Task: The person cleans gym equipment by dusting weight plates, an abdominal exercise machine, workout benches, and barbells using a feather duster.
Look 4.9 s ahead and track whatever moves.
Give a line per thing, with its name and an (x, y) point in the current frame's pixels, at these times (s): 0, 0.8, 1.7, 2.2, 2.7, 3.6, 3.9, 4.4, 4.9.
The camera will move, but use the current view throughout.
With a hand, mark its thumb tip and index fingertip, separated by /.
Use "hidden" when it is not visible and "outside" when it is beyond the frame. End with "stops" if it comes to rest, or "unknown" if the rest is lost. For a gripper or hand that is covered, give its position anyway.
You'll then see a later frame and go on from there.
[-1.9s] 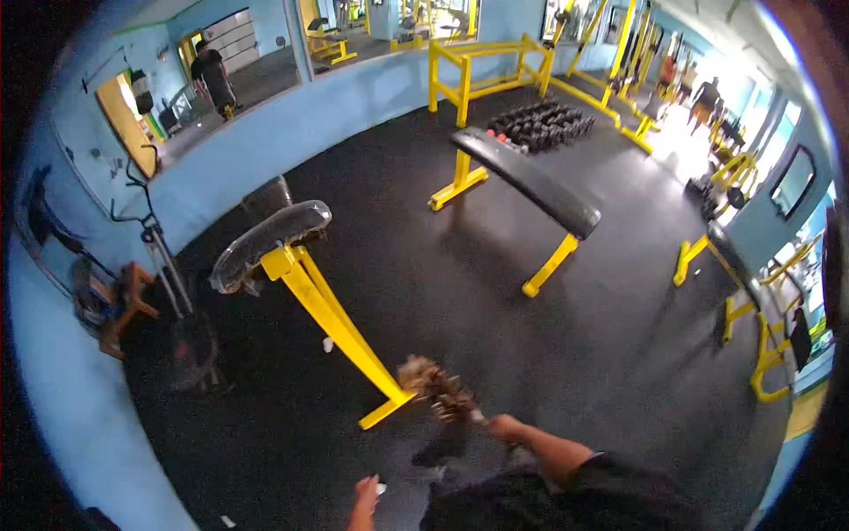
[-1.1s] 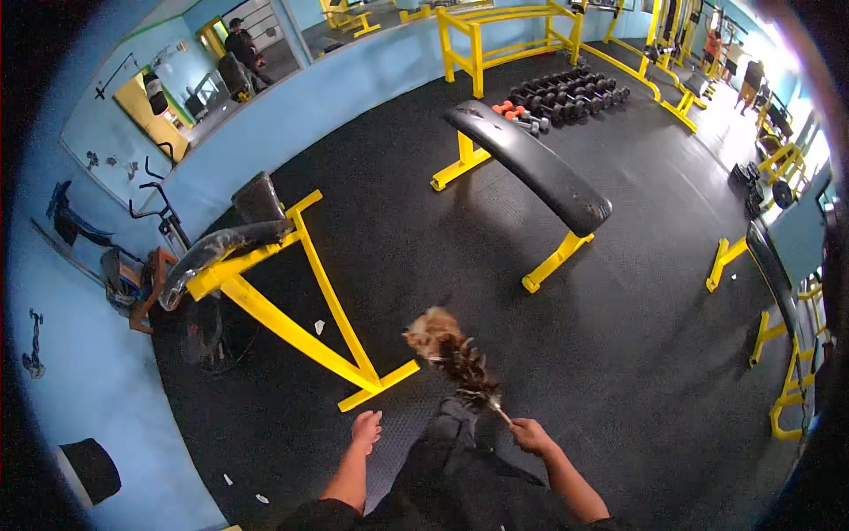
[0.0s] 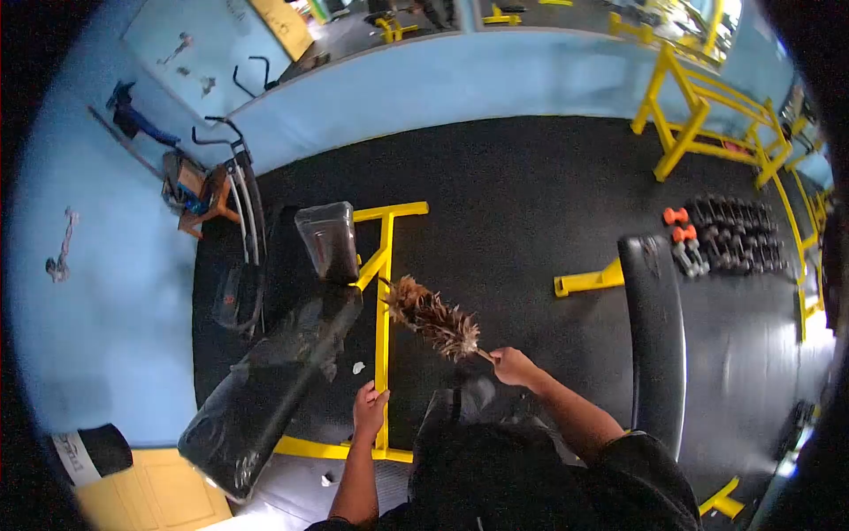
brown feather duster: (438, 321) (380, 259) (346, 226) (368, 200) (382, 189) (355, 193) (391, 197) (438, 204) (434, 233)
left hand: (390, 393)/(376, 384) (353, 211)/(347, 203) (348, 210)/(340, 211) (347, 213)/(340, 215) (348, 210)/(340, 214) (350, 209)/(342, 211) stops
right hand: (494, 363)/(493, 365) (419, 260)/(419, 264) (359, 215)/(362, 217) (389, 190)/(394, 193) (394, 188)/(398, 190) (377, 190)/(381, 192) (415, 204)/(417, 203) (449, 233)/(453, 233) (468, 215)/(468, 212)

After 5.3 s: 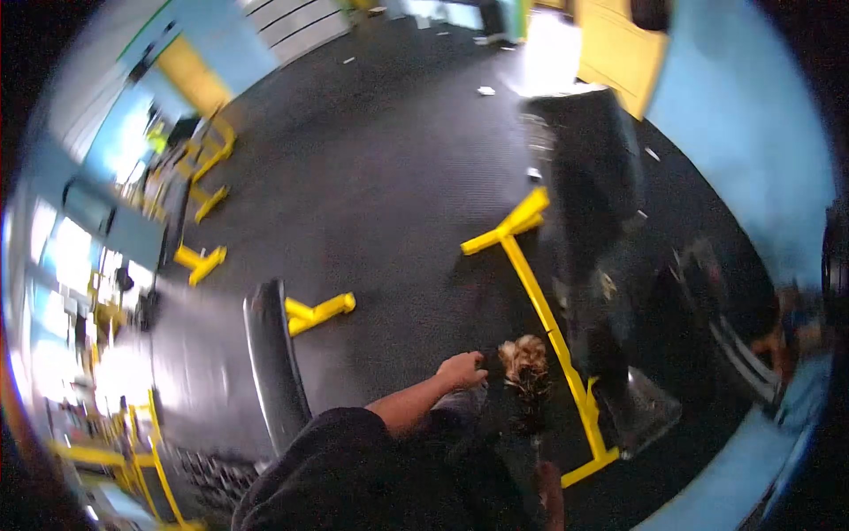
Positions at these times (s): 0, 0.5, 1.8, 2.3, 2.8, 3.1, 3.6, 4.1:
brown feather duster: (528, 390) (437, 342) (272, 227) (267, 265) (265, 274) (256, 289) (264, 302) (289, 284)
left hand: (490, 379)/(485, 364) (367, 434)/(366, 441) (294, 283)/(296, 300) (291, 245)/(290, 261) (262, 287)/(248, 311) (269, 284)/(250, 312) stops
right hand: (539, 470)/(538, 473) (493, 365)/(500, 370) (297, 191)/(301, 195) (287, 238)/(291, 239) (276, 245)/(279, 248) (260, 262)/(264, 267) (269, 272)/(271, 277) (292, 258)/(296, 258)

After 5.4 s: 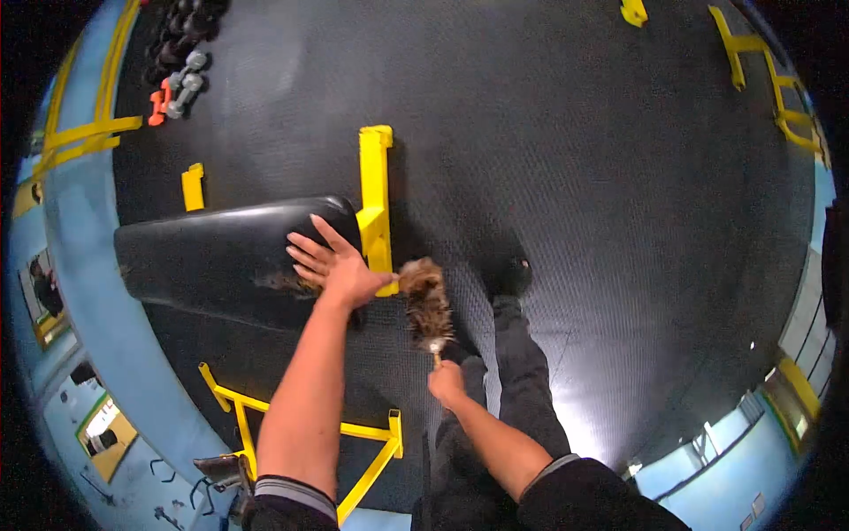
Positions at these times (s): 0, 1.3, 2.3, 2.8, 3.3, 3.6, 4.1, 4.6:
brown feather duster: (428, 309) (193, 138) (132, 162) (144, 202) (143, 220) (147, 209) (137, 204) (125, 178)
left hand: (388, 275)/(309, 222) (268, 204)/(233, 206) (158, 180)/(150, 210) (121, 227)/(111, 239) (122, 228)/(115, 241) stops
right hand: (434, 368)/(434, 369) (230, 72)/(245, 72) (134, 112)/(146, 111) (148, 175)/(154, 175) (139, 187)/(144, 188) (141, 182)/(146, 181) (129, 176)/(136, 171) (111, 155)/(117, 148)

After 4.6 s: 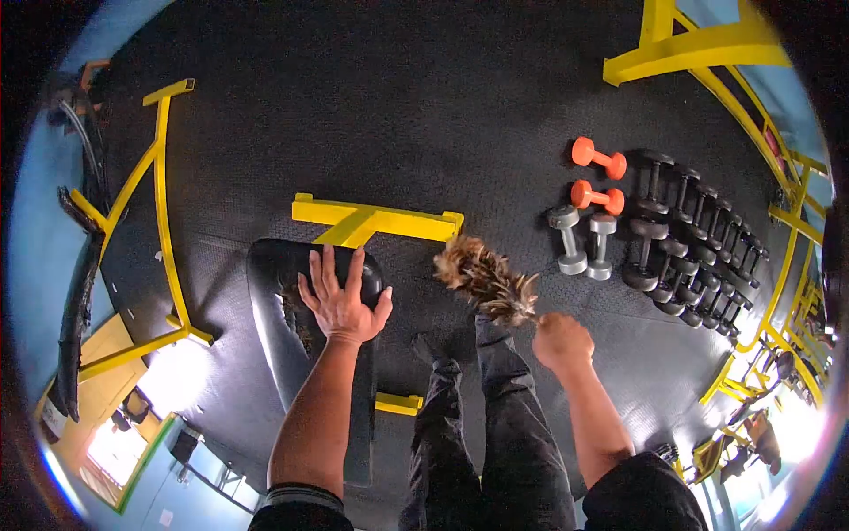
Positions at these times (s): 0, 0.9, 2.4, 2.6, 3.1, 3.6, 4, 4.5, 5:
brown feather duster: (491, 283) (491, 244) (260, 215) (266, 220) (269, 221) (287, 484) outside outside outside
left hand: (382, 292)/(356, 250) (382, 292)/(359, 252) (263, 251)/(251, 239) (270, 254)/(258, 240) (254, 284)/(234, 270) outside/(353, 500) outside outside outside
right hand: (543, 328)/(543, 330) (531, 328)/(532, 327) (263, 193)/(275, 184) (271, 196)/(284, 188) (406, 318)/(424, 301) (458, 512)/(457, 482) outside outside outside

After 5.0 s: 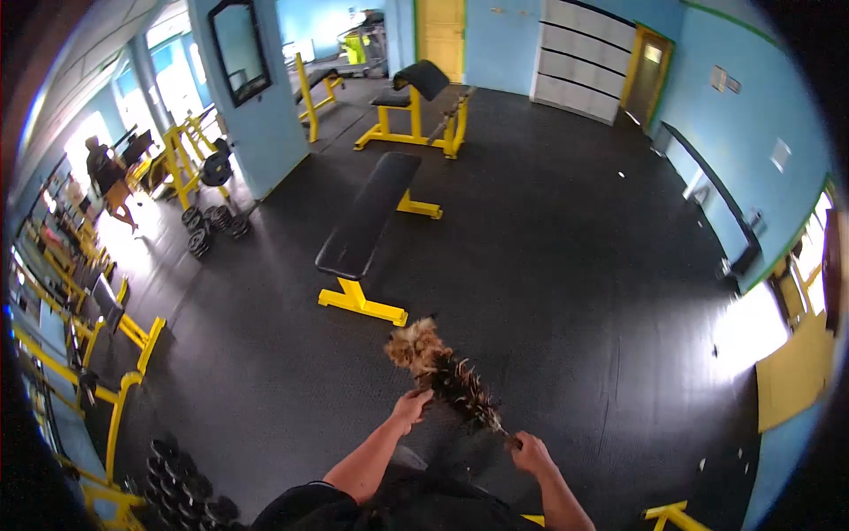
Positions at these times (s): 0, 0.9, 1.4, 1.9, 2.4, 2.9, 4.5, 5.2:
brown feather duster: (451, 381) (370, 294) (382, 302) (399, 294) (369, 271) (430, 303) (321, 299) (306, 283)
left hand: (430, 390)/(426, 392) (369, 270)/(355, 252) (371, 268)/(361, 247) (371, 270)/(360, 248) (371, 271)/(360, 248) (371, 269)/(361, 246) (330, 269)/(333, 255) (320, 269)/(330, 258)
right hand: (508, 444)/(512, 440) (379, 319)/(376, 323) (392, 322)/(392, 326) (411, 310)/(411, 312) (378, 282)/(379, 285) (452, 311)/(452, 314) (321, 321)/(323, 321) (296, 302)/(298, 304)

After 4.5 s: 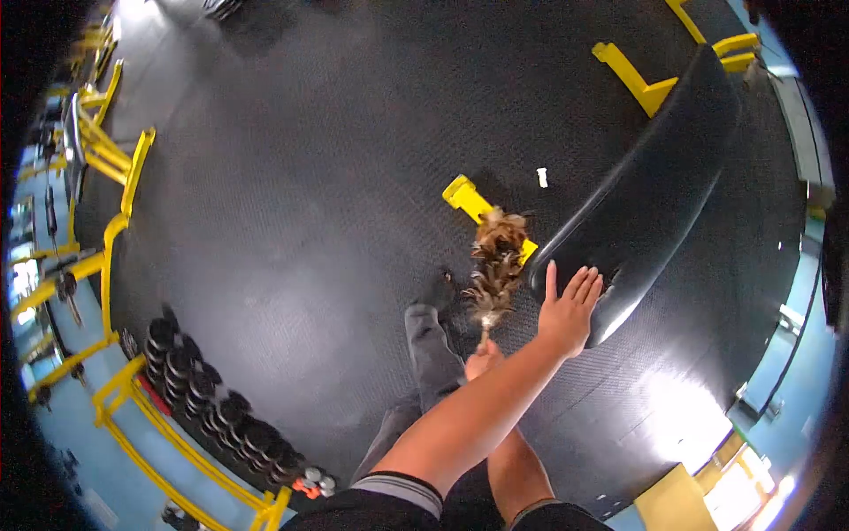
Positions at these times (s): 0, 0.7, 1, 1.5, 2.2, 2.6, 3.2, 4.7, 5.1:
brown feather duster: (495, 273) (470, 205) (497, 199) (570, 160) (601, 123) (660, 55) (662, 60) (659, 59) (698, 25)
left hand: (578, 319)/(599, 278) (562, 316)/(590, 285) (514, 281)/(536, 254) (514, 107)/(525, 94) (594, 42)/(585, 47) (603, 1)/(594, 13) outside outside/(621, 7) outside
right hand: (484, 349)/(487, 346) (445, 280)/(446, 278) (433, 272)/(431, 276) (456, 166)/(452, 173) (528, 97)/(519, 105) (611, 35)/(601, 43) (633, 58)/(629, 62) (648, 42)/(642, 46) (717, 30)/(713, 34)

